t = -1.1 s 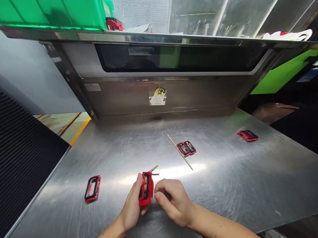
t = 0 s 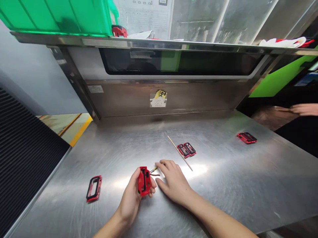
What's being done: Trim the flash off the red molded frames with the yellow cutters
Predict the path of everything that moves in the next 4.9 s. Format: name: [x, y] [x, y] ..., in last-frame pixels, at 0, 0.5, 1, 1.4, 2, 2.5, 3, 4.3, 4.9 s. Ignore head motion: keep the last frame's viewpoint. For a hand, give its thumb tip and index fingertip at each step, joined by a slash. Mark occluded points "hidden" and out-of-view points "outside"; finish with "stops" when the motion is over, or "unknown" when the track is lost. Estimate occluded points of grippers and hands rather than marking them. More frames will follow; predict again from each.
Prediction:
red and black molded frame: [144, 181] [144, 182] [147, 185] [148, 186] [148, 187] [149, 188] [148, 187] [149, 194] [147, 196]
yellow-handled cutters: [154, 172] [157, 180] [153, 188] [152, 191] [151, 194] [153, 193] [157, 183] [156, 170] [156, 170]
left hand: [143, 167]/[152, 183] [145, 167]/[150, 187] [149, 168]/[151, 188] [150, 169]/[149, 188] [151, 170]/[150, 186] [152, 171]/[151, 189] [150, 170]/[153, 188] [151, 176]/[155, 192] [150, 176]/[157, 205]
right hand: [159, 179]/[154, 168] [161, 183]/[159, 175] [154, 197]/[159, 192] [153, 200]/[157, 197] [153, 200]/[152, 199] [153, 198]/[153, 203] [159, 187]/[166, 187] [154, 185]/[145, 181] [158, 180]/[146, 186]

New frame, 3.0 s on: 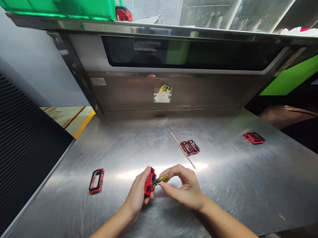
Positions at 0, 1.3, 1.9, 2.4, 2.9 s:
red and black molded frame: [150, 182] [151, 190] stops
yellow-handled cutters: [160, 180] [159, 167] stops
left hand: [153, 166]/[155, 183] [154, 172]/[156, 188] [152, 172]/[158, 201] [153, 172]/[158, 200] [153, 171]/[162, 200]
right hand: [161, 184]/[168, 184] [156, 182]/[146, 177] [161, 177]/[148, 182] stops

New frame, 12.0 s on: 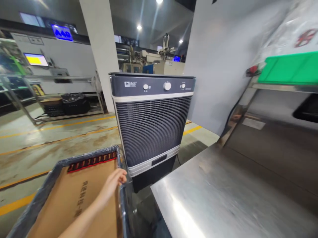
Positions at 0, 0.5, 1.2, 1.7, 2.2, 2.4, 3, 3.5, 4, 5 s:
left hand: [125, 166]/[125, 174] outside outside outside outside outside outside outside outside outside

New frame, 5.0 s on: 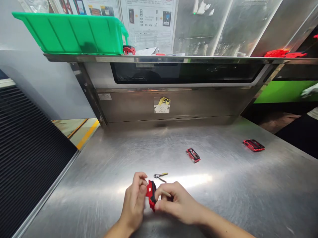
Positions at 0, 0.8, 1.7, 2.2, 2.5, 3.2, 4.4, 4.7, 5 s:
thin wooden stick: [166, 194] [169, 179] [170, 186] [175, 175] [174, 175] [171, 176] [168, 182] [165, 181] [165, 182]
red and black molded frame: [152, 195] [154, 198] [152, 187] [156, 183] [156, 183] [151, 185] [152, 192] [154, 190] [154, 190]
left hand: [144, 183]/[148, 183] [155, 187]/[151, 209] [151, 179]/[151, 204] [151, 189]/[156, 189] [151, 185]/[154, 194] [145, 174]/[147, 190] [146, 179]/[149, 200] [149, 175]/[152, 193] [151, 174]/[153, 192]
right hand: [152, 209]/[156, 210] [157, 183]/[166, 198] [153, 197]/[156, 204] [159, 182]/[162, 189] [158, 184]/[161, 193] [157, 183]/[157, 180] [153, 191]/[156, 193] [155, 183]/[157, 198] [155, 184]/[158, 200]

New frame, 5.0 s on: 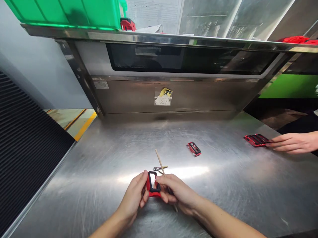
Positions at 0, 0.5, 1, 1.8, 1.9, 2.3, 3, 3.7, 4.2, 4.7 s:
yellow-handled cutters: [160, 169] [160, 169] [160, 169] [160, 169] [159, 169] [158, 170] [158, 173] [157, 176] [156, 181] [155, 188]
thin wooden stick: [165, 176] [169, 172] [170, 182] [171, 175] [175, 170] [164, 165] [157, 185] [154, 185] [179, 187] [170, 207]
red and black molded frame: [154, 184] [156, 181] [152, 186] [154, 188] [156, 182] [140, 176] [142, 175] [140, 173] [147, 183] [149, 184]
left hand: [150, 168]/[152, 185] [158, 180]/[156, 190] [151, 173]/[156, 187] [145, 175]/[163, 188] [149, 191]/[159, 173] [150, 175]/[147, 170] [158, 179]/[151, 178] [155, 176]/[149, 176] [147, 167]/[153, 192] [150, 168]/[156, 197]
right hand: [155, 178]/[157, 193] [157, 171]/[159, 187] [153, 191]/[153, 191] [157, 174]/[157, 184] [159, 171]/[161, 183] [160, 171]/[157, 170] [160, 187]/[153, 186] [156, 186]/[153, 176] [157, 188]/[154, 178] [154, 195]/[152, 190]

